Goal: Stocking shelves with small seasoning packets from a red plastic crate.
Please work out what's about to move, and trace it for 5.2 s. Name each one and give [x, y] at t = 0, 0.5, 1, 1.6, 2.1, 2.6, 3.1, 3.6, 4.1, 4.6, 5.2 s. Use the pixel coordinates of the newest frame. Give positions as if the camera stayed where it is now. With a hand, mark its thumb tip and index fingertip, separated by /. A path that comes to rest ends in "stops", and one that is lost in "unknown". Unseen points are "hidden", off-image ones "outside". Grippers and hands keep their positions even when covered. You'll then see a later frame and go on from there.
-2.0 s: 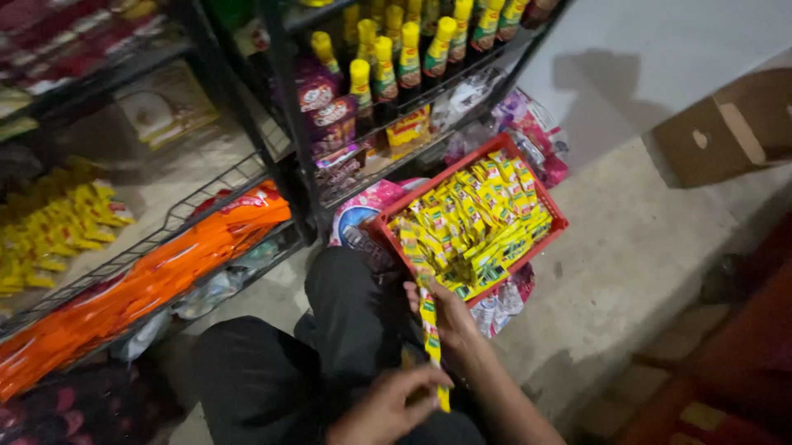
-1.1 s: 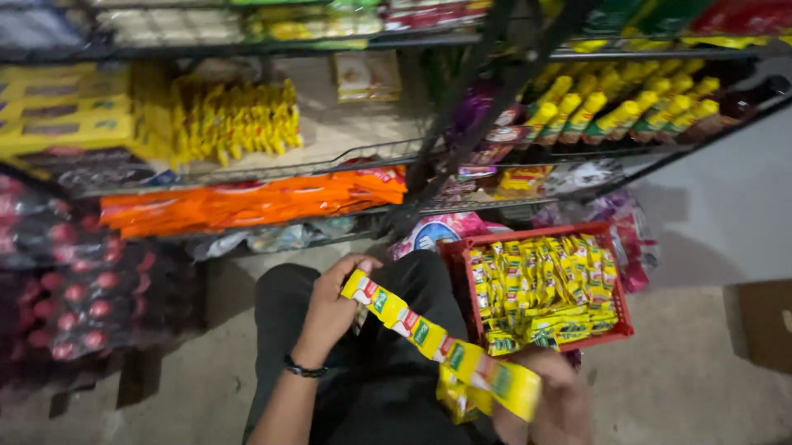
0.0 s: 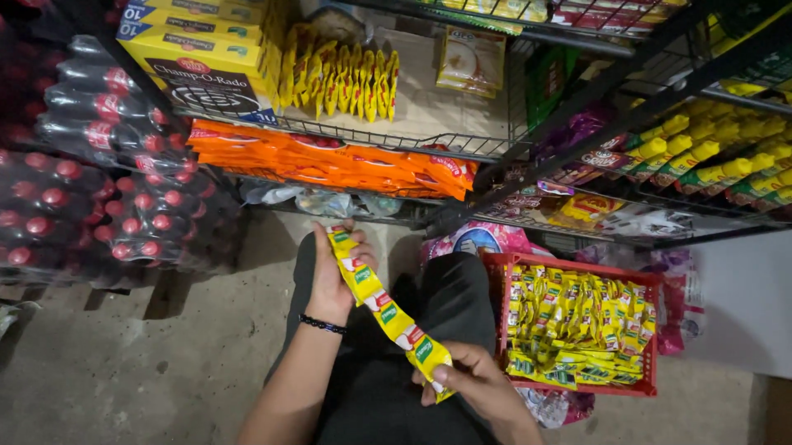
yellow seasoning sachet strip: [391, 314] [370, 309] [408, 309] [415, 294] [347, 274] [367, 303] [392, 297] [392, 278] [380, 275] [368, 269] [374, 231]
left hand: [314, 223]/[348, 227] [264, 220]/[318, 218] [368, 268]/[417, 273] [436, 298]/[433, 269] [273, 231]/[308, 221] [303, 241]/[327, 220] [379, 285]/[400, 261] [403, 268]/[398, 243] [374, 243]/[373, 237] [364, 242]/[358, 240] [378, 220]/[364, 206]
right hand: [437, 370]/[419, 360] [446, 373]/[437, 345] [448, 324]/[434, 295] [441, 286]/[458, 270] [411, 345]/[408, 340] [460, 361]/[448, 349] [440, 294]/[418, 286] [429, 263]/[425, 253] [392, 283]/[395, 253] [370, 305]/[387, 255] [381, 259]/[398, 217]

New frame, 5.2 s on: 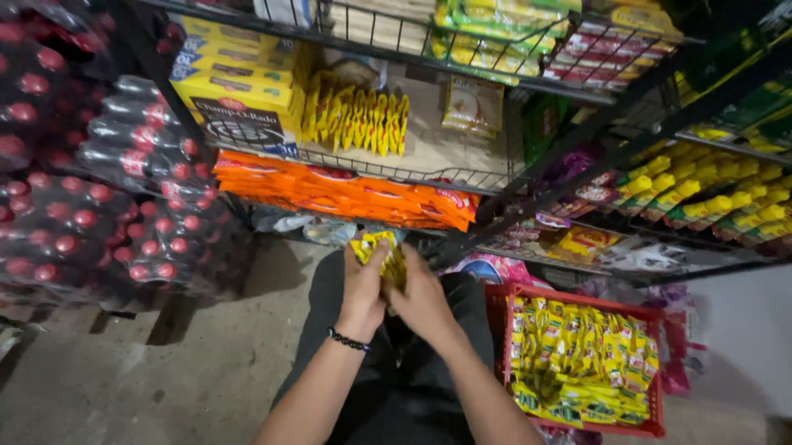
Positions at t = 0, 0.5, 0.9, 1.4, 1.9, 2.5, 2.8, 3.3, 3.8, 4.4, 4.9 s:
yellow seasoning sachet strip: [379, 256] [391, 186] [400, 141] [393, 134] [373, 140] [381, 140] [388, 119] [389, 106] hidden hidden hidden
left hand: [383, 245]/[369, 232] [386, 164]/[382, 159] [346, 141]/[348, 133] [338, 133]/[335, 120] [340, 134]/[332, 111] [350, 135]/[348, 108] [355, 142]/[345, 106] [358, 140]/[345, 97] [504, 309]/[508, 288] [519, 342]/[516, 340] [512, 350]/[504, 341]
right hand: [385, 282]/[401, 243] [393, 192]/[405, 166] [403, 129]/[411, 134] [388, 105]/[385, 113] [359, 101]/[369, 95] [363, 113]/[370, 110] [364, 118]/[369, 110] [381, 124]/[384, 119] [486, 319]/[485, 312] [515, 369]/[513, 368] [538, 348]/[548, 344]

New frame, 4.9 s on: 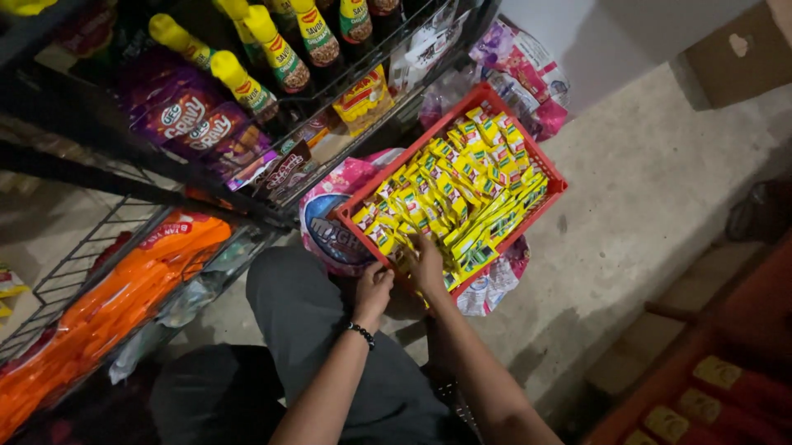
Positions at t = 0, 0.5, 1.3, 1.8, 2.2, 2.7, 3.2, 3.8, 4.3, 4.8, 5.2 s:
yellow seasoning sachet strip: hidden [449, 244] [420, 295] [405, 335] [360, 325] [203, 417] outside outside outside outside outside
left hand: [392, 272]/[386, 265] [396, 273]/[396, 267] [410, 343]/[407, 330] outside [300, 425]/[300, 390] [215, 442]/[227, 405] outside/[98, 432] outside outside outside outside
right hand: [408, 248]/[414, 234] [445, 216]/[458, 204] [445, 257]/[410, 266] [414, 221]/[399, 218] [423, 250]/[414, 243] outside/[170, 440] outside outside outside outside outside

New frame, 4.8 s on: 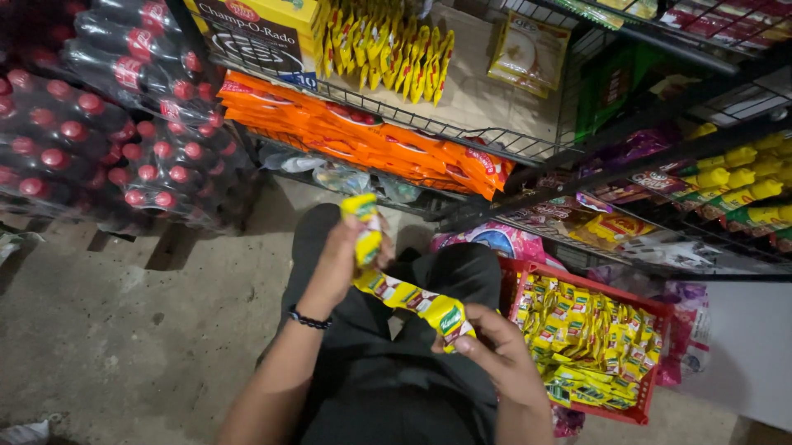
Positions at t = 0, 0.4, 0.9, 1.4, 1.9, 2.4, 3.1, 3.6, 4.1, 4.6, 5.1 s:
yellow seasoning sachet strip: [398, 292] [433, 288] [442, 289] [438, 288] [429, 283] [408, 273] [357, 263] [377, 278] [419, 293] [436, 294] [435, 291]
left hand: [348, 216]/[382, 229] [412, 252]/[427, 266] [421, 260]/[436, 264] [429, 269]/[447, 257] [423, 266]/[440, 252] [406, 251]/[414, 241] [289, 205]/[324, 204] [303, 205]/[335, 207] [402, 260]/[418, 246] [427, 282]/[434, 258] [440, 288]/[443, 256]
right hand: [458, 342]/[447, 319] [467, 315]/[458, 286] [469, 304]/[460, 275] [464, 286]/[460, 257] [445, 281]/[451, 263] [428, 280]/[427, 261] [417, 345]/[409, 328] [467, 359]/[454, 326] [483, 341]/[466, 310] [499, 311]/[468, 285] [479, 279]/[471, 262]

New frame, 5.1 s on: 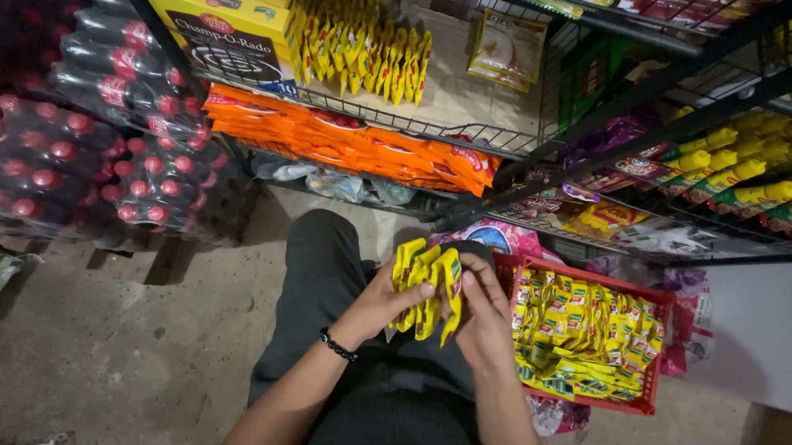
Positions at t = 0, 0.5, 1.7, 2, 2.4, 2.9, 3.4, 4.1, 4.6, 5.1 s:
yellow seasoning sachet strip: [426, 289] [414, 285] [427, 234] [439, 102] [422, 75] [407, 93] [411, 90] [421, 89] [424, 91] [426, 93]
left hand: [430, 286]/[433, 254] [427, 273]/[425, 256] [411, 229]/[404, 208] [426, 105]/[411, 80] [424, 67]/[407, 64] [399, 62]/[391, 74] [406, 89]/[407, 67] [398, 102]/[410, 61] [405, 101]/[410, 60] [407, 95]/[417, 62]
right hand: [468, 276]/[460, 259] [437, 276]/[436, 249] [452, 231]/[443, 209] [471, 107]/[466, 86] [445, 74]/[437, 66] [427, 92]/[426, 90] [419, 80]/[422, 85] [421, 90]/[432, 80] [417, 78]/[425, 70] [432, 74]/[437, 73]

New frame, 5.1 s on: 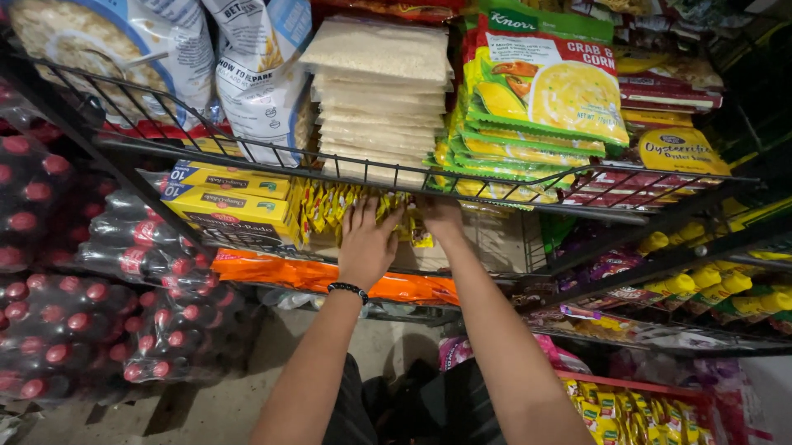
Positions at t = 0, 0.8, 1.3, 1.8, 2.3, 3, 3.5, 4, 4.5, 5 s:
yellow seasoning sachet strip: hidden hidden hidden hidden hidden hidden [572, 433] outside outside outside
left hand: [394, 234]/[399, 207] [394, 234]/[397, 207] [395, 234]/[396, 204] [436, 281]/[426, 252] [559, 441]/[556, 422] outside/[530, 437] outside/[531, 439] outside outside outside/[554, 441]
right hand: [416, 200]/[421, 197] [418, 201]/[424, 202] [430, 211]/[433, 208] [482, 324]/[481, 322] outside [574, 435]/[581, 432] [567, 422]/[585, 431] outside outside outside

